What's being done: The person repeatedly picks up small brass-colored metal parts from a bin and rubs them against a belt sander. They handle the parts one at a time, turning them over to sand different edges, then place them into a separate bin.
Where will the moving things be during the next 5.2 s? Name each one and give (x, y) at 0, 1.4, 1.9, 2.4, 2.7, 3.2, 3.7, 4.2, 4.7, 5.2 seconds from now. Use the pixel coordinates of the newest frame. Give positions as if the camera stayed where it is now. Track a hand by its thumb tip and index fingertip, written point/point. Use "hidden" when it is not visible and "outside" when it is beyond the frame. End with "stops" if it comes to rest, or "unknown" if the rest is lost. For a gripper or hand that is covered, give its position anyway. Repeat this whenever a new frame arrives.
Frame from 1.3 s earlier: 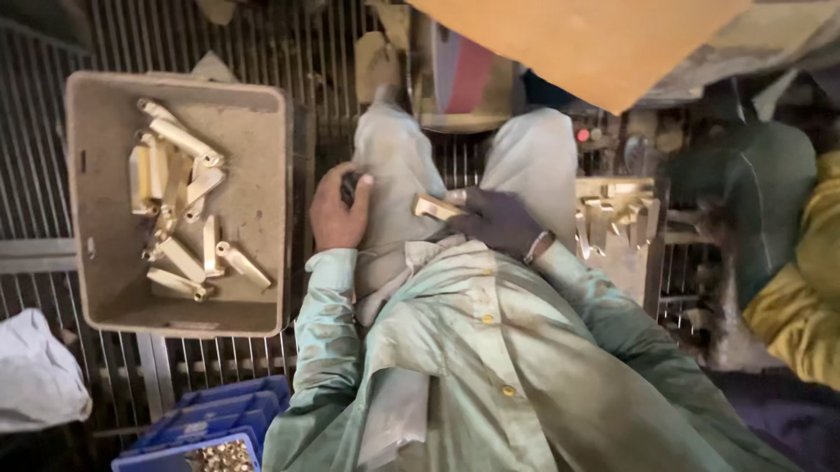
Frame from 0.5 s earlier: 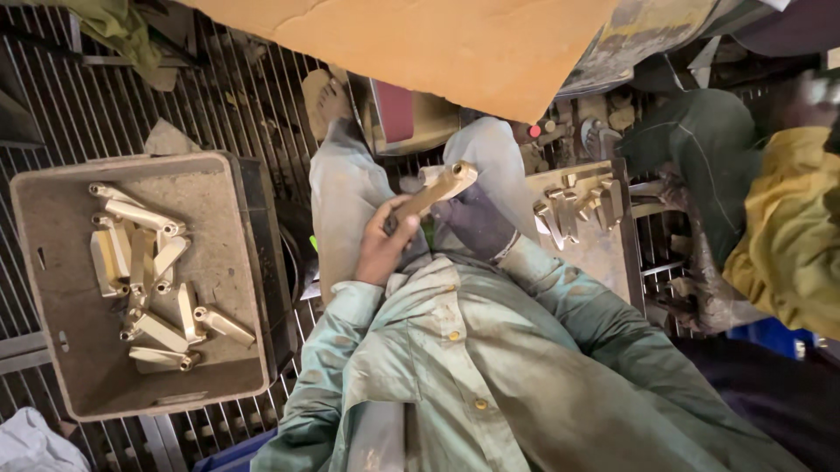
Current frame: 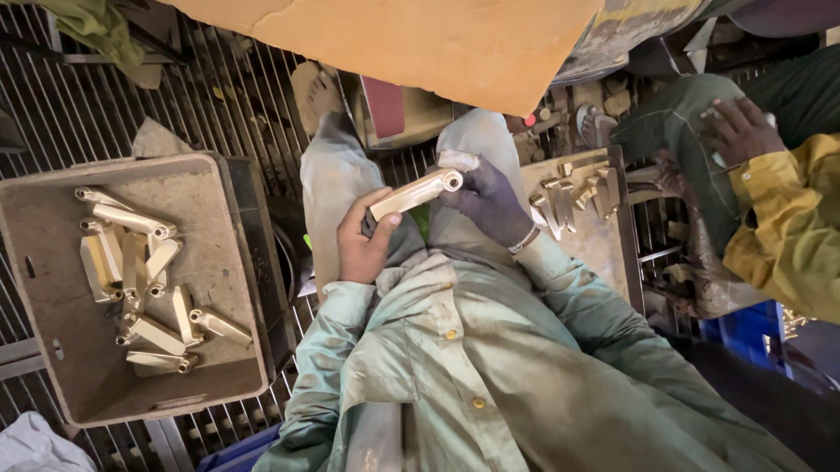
brass lever handle: (415, 194) (408, 169) (404, 156) (402, 149) (402, 149) (401, 147) (400, 146) (406, 172) (406, 199) (408, 192)
small dark pad: (369, 226) hidden hidden hidden hidden hidden hidden hidden (388, 205) (387, 195)
left hand: (397, 214)/(387, 192) (385, 156)/(400, 148) (381, 145)/(395, 141) (381, 139)/(393, 134) (386, 137)/(396, 129) (388, 113)/(393, 108) (390, 120)/(386, 113) (383, 148)/(395, 140) (370, 173)/(384, 153) (385, 167)/(391, 161)
right hand: (445, 196)/(444, 161) (422, 192)/(418, 178) (408, 166)/(408, 155) (400, 153)/(403, 142) (397, 146)/(402, 131) (394, 149)/(396, 147) (394, 149)/(398, 141) (417, 207)/(420, 182) (429, 244)/(424, 210) (426, 231)/(421, 201)

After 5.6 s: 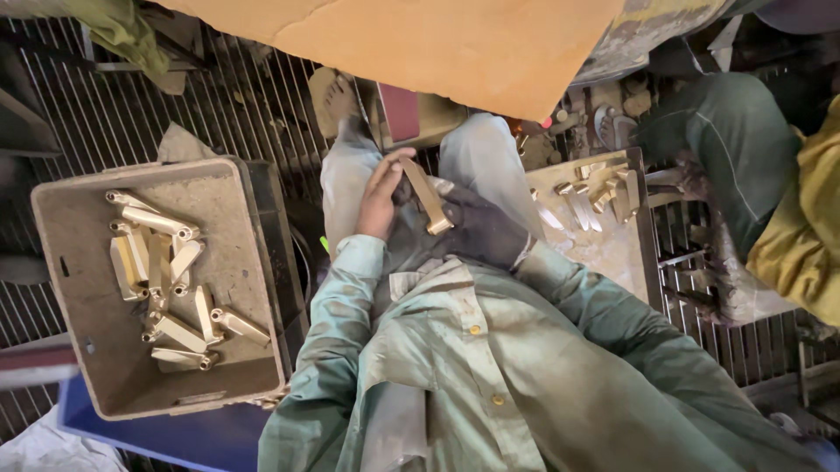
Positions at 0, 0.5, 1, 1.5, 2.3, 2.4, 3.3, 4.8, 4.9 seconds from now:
brass lever handle: (425, 195) (414, 166) (410, 157) (410, 156) (410, 155) (413, 158) (433, 209) hidden (408, 154)
left hand: (398, 164)/(412, 153) (398, 153)/(412, 149) (389, 144)/(399, 139) (381, 128)/(399, 125) (396, 134)/(410, 138) (398, 135)/(415, 138) (413, 181)/(419, 160) (384, 118)/(401, 117) (386, 118)/(401, 114)
right hand: (447, 208)/(421, 194) (433, 170)/(412, 168) (430, 153)/(409, 150) (400, 164)/(415, 157) (421, 154)/(404, 157) (427, 160)/(410, 164) (446, 227)/(417, 216) (398, 167)/(404, 162) (400, 172)/(400, 160)

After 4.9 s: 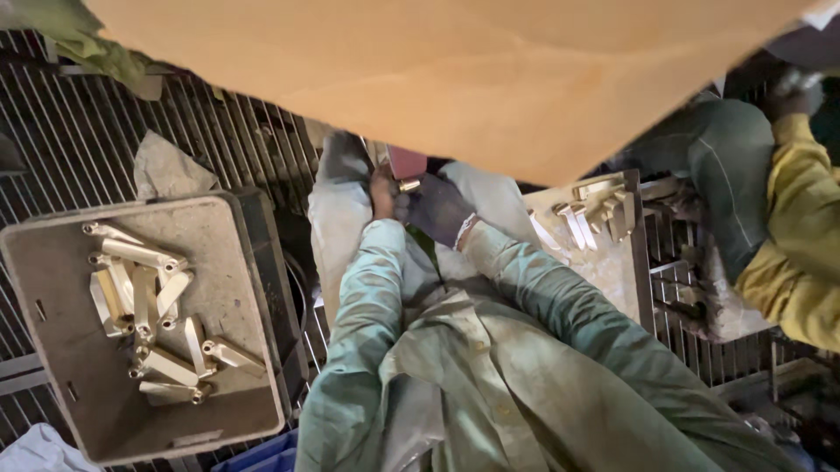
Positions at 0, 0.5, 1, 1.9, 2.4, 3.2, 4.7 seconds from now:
brass lever handle: (408, 184) (431, 242) (449, 242) (421, 259) (421, 228) (415, 206) (419, 215)
left hand: (385, 144)/(400, 139) (410, 208)/(422, 191) (385, 246)/(412, 249) (413, 219)/(415, 210) (407, 216)/(420, 198) (398, 187)/(414, 186) (415, 220)/(398, 207)
right hand: (402, 207)/(401, 193) (433, 279)/(417, 262) (455, 287)/(439, 243) (438, 302)/(421, 278) (426, 268)/(419, 249) (416, 235)/(418, 239) (421, 244)/(428, 220)

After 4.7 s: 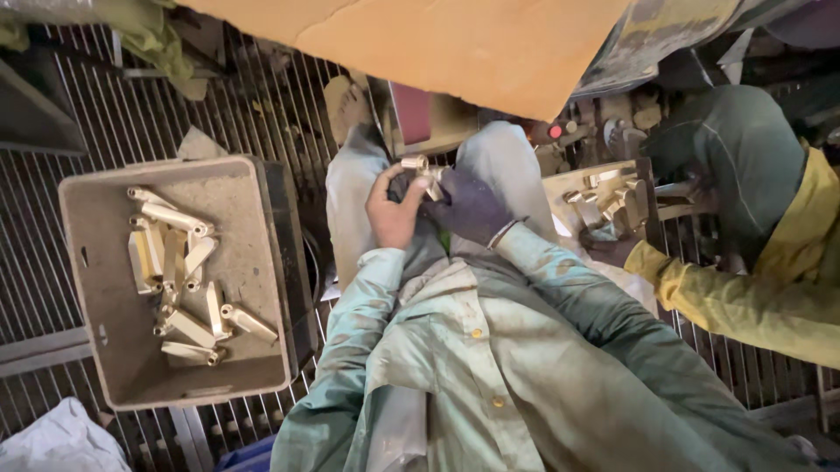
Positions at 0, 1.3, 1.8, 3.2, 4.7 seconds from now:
brass lever handle: (425, 177) (422, 167) (424, 169) (423, 165) (447, 182)
left hand: (421, 182)/(406, 171) (412, 163)/(418, 154) (412, 159)/(421, 171) (409, 162)/(410, 156) (414, 161)/(433, 161)
right hand: (425, 204)/(433, 182) (421, 194)/(429, 175) (418, 186)/(419, 188) (425, 200)/(426, 177) (455, 185)/(450, 159)

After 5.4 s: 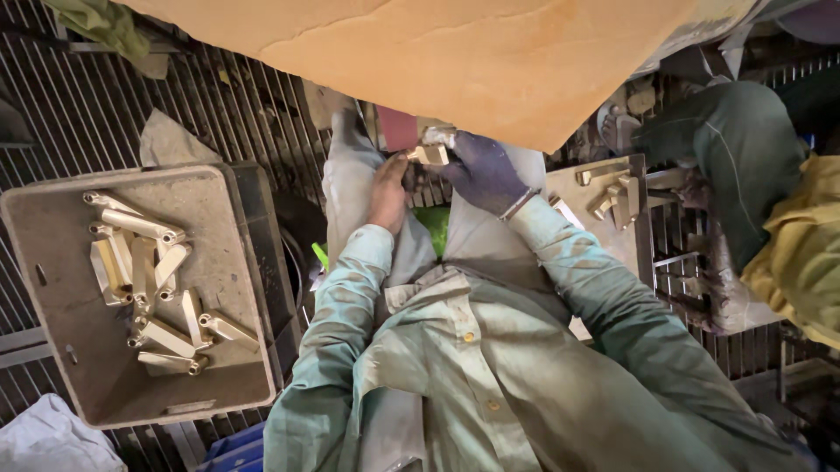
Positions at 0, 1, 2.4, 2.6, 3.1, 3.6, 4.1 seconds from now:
brass lever handle: (428, 155) (417, 162) (500, 212) (527, 202) (576, 196) (549, 199) (549, 199)
small dark pad: (411, 177) hidden hidden hidden (343, 231) (348, 245) (269, 297)
left hand: (400, 159)/(413, 154) (402, 157)/(416, 157) (377, 203)/(385, 186) (335, 213)/(340, 201) (355, 225)/(350, 218) (362, 244)/(350, 220) (280, 280)/(267, 279)
right hand: (436, 167)/(435, 138) (426, 99)/(423, 90) (519, 240)/(512, 199) (531, 224)/(519, 204) (594, 202)/(580, 197) (593, 206)/(586, 197) (449, 204)/(447, 190)

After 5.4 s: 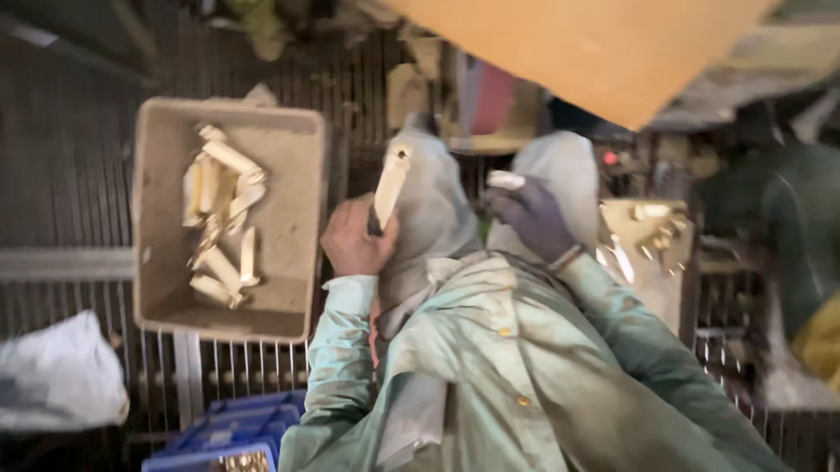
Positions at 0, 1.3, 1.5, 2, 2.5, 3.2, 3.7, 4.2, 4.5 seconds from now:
brass lever handle: (390, 186) (494, 189) (495, 177) (490, 154) (486, 147) (487, 147) (487, 147) (492, 186) (488, 190)
small dark pad: (374, 222) (465, 187) (469, 181) hidden hidden hidden hidden (468, 187) (464, 192)
left hand: (393, 211)/(376, 198) (462, 153)/(479, 162) (467, 157)/(486, 154) (465, 151)/(476, 144) (464, 141)/(479, 138) (465, 134)/(478, 130) (478, 132)/(483, 133) (461, 161)/(473, 150) (460, 162)/(471, 143)
right hand: (496, 201)/(492, 187) (500, 228)/(511, 192) (497, 209)/(505, 185) (490, 166)/(495, 157) (481, 150)/(484, 141) (472, 139)/(482, 128) (478, 148)/(487, 144) (498, 229)/(509, 193) (494, 235)/(505, 199)

